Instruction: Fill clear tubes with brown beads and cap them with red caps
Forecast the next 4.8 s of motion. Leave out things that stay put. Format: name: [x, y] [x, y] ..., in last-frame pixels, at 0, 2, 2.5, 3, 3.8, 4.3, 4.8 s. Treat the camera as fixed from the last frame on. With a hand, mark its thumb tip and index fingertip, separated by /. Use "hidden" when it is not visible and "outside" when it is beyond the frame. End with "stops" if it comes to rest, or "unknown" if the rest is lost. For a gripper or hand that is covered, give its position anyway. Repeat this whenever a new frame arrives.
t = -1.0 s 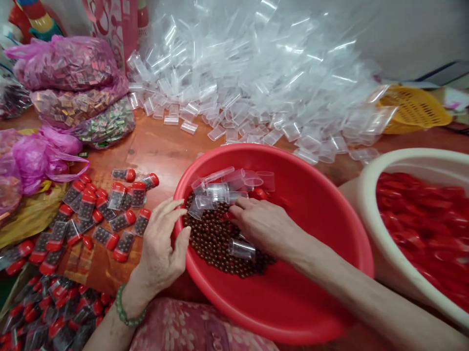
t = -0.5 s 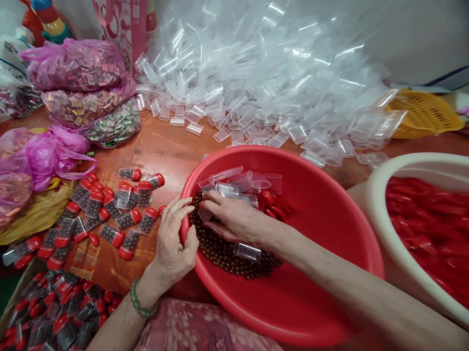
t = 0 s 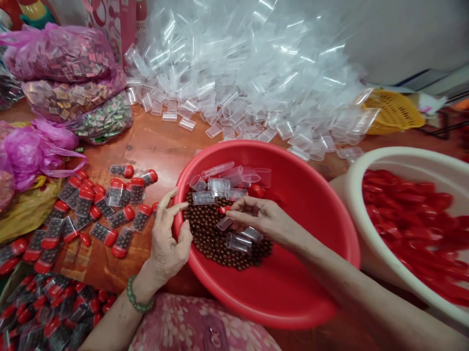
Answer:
clear plastic tube: [226, 222] [226, 230] [217, 232] [222, 224] [216, 227] [218, 226] [224, 226]
clear plastic tube: [251, 234] hidden [259, 227] hidden hidden hidden [252, 229]
left hand: [182, 223]/[188, 206] [236, 238]/[239, 231] [225, 241]/[237, 205] [225, 235]/[235, 201] [221, 238]/[239, 209] [230, 237]/[238, 207] [239, 238]/[241, 230]
right hand: [225, 212]/[232, 216] [232, 231]/[222, 230] [231, 242]/[232, 238] [235, 235]/[261, 239] [225, 236]/[226, 234] [228, 234]/[249, 241] [254, 229]/[251, 228]

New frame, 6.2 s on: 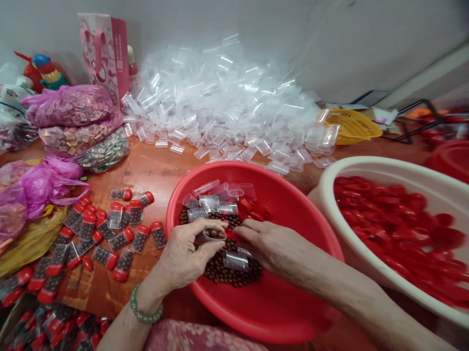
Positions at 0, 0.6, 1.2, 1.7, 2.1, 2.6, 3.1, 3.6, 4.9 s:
clear plastic tube: [213, 235] [216, 238] [225, 240] [233, 229] [229, 227] [235, 234] [224, 232] [222, 229] [213, 233]
red cap: [231, 234] [232, 227] [262, 213] [261, 209] [266, 210] [264, 213] [253, 227] [261, 221] [214, 223]
left hand: [222, 242]/[228, 232] [228, 246]/[229, 239] [234, 254]/[233, 249] [241, 248]/[243, 242] [237, 244]/[238, 239] [243, 251]/[246, 244] [234, 247]/[243, 241] [229, 241]/[233, 236] [254, 249]/[238, 251]
right hand: [250, 239]/[239, 242] [232, 232]/[222, 227] [254, 219]/[242, 207] [249, 219]/[236, 207] [251, 221]/[239, 206] [250, 222]/[240, 207] [244, 240]/[238, 233] [256, 237]/[251, 226] [218, 256]/[222, 220]

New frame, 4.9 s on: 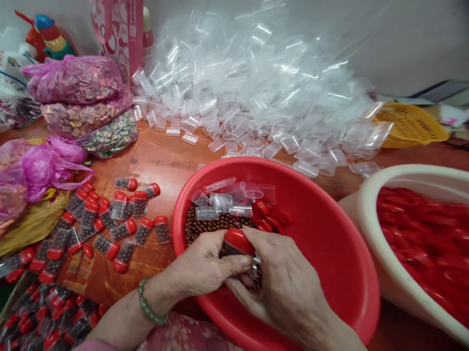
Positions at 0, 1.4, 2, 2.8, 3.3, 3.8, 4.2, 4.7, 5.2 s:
clear plastic tube: [234, 252] [233, 271] [158, 246] [104, 229] stops
red cap: [239, 240] [232, 261] [158, 236] [107, 218] stops
clear plastic tube: hidden hidden [245, 269] hidden hidden [208, 260] [227, 250] [232, 258] [224, 254]
clear plastic tube: hidden hidden [252, 259] [257, 248] [261, 240] [261, 240] hidden hidden hidden
left hand: [281, 271]/[253, 263] [232, 253]/[240, 257] [103, 206]/[105, 202] [185, 238]/[195, 218] [184, 238]/[197, 221] [188, 236]/[196, 221] [234, 271]/[226, 222] [252, 278]/[257, 265] [244, 266]/[243, 263]
right hand: [227, 264]/[240, 227] [223, 272]/[224, 247] [240, 256]/[237, 251] [250, 228]/[247, 232] [216, 257]/[211, 260] [210, 272]/[195, 259] [240, 279]/[214, 255] [265, 292]/[250, 266] [238, 272]/[249, 266]

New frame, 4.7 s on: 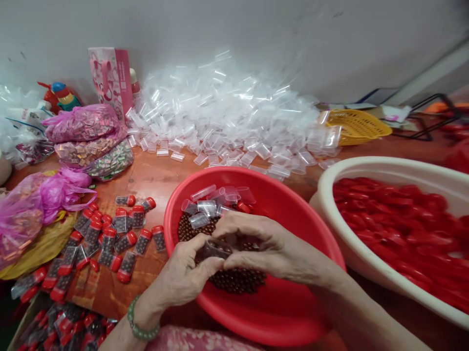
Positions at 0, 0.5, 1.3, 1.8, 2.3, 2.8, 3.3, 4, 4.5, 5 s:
clear plastic tube: [214, 251] [208, 248] [215, 237] [211, 231] [197, 228] [199, 239] [201, 247] [205, 249] [204, 243] [199, 249]
clear plastic tube: hidden hidden [259, 233] [258, 234] [249, 235] [236, 237] [216, 240] [222, 242] hidden hidden
left hand: [224, 261]/[231, 252] [220, 253]/[222, 252] [222, 241]/[227, 236] [222, 236]/[225, 232] [220, 244]/[213, 225] [212, 257]/[215, 226] [212, 263]/[222, 243] [213, 271]/[218, 254] [219, 261]/[219, 247] [221, 265]/[223, 262]
right hand: [223, 261]/[218, 248] [211, 254]/[222, 251] [259, 231]/[254, 225] [259, 239]/[256, 230] unknown

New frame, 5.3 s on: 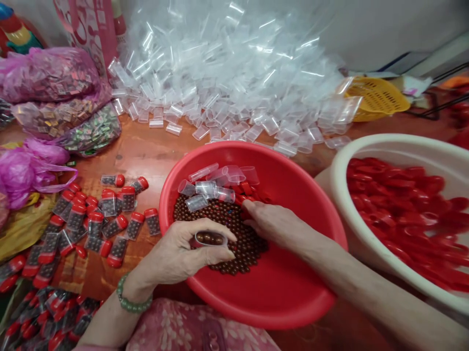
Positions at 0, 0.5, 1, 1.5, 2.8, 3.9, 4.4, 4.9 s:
clear plastic tube: [210, 239] [201, 233] [200, 231] [204, 237] [207, 234] stops
red cap: hidden [249, 228] [226, 228] [233, 226] [210, 223] stops
left hand: [236, 253]/[237, 245] [231, 247]/[228, 237] [234, 241]/[221, 227] [234, 248]/[224, 239] [242, 250]/[227, 250] [249, 258]/[238, 246] [242, 253]/[229, 255] [233, 248]/[222, 264]
right hand: [249, 218]/[244, 214] [242, 206]/[246, 206] [233, 214]/[221, 204] [235, 229]/[224, 210] [206, 246]/[202, 209] [216, 229]/[199, 225] [212, 230]/[199, 220] [201, 251]/[199, 209]

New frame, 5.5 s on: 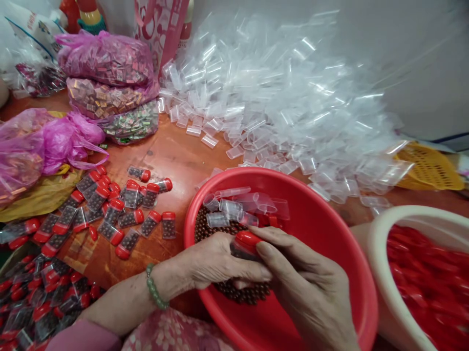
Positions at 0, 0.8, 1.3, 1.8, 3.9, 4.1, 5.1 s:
clear plastic tube: [245, 253] [241, 258] [234, 253] [236, 246] [191, 251] [177, 245] [129, 224]
red cap: [248, 241] [246, 245] [238, 240] [239, 236] [194, 239] [183, 235] [141, 223]
clear plastic tube: [223, 269] [223, 269] [223, 269] [223, 269] [223, 269] [223, 269] [249, 243]
left hand: [297, 280]/[255, 275] [266, 291]/[250, 276] [268, 291]/[246, 276] [266, 281]/[257, 278] [176, 227]/[177, 232] [126, 204]/[129, 199] [211, 239]/[221, 238]
right hand: [256, 243]/[248, 231] [254, 247]/[252, 242] [252, 250]/[247, 246] [227, 262]/[237, 220] [234, 261]/[235, 222] [250, 251]/[241, 239] [237, 258]/[237, 240]

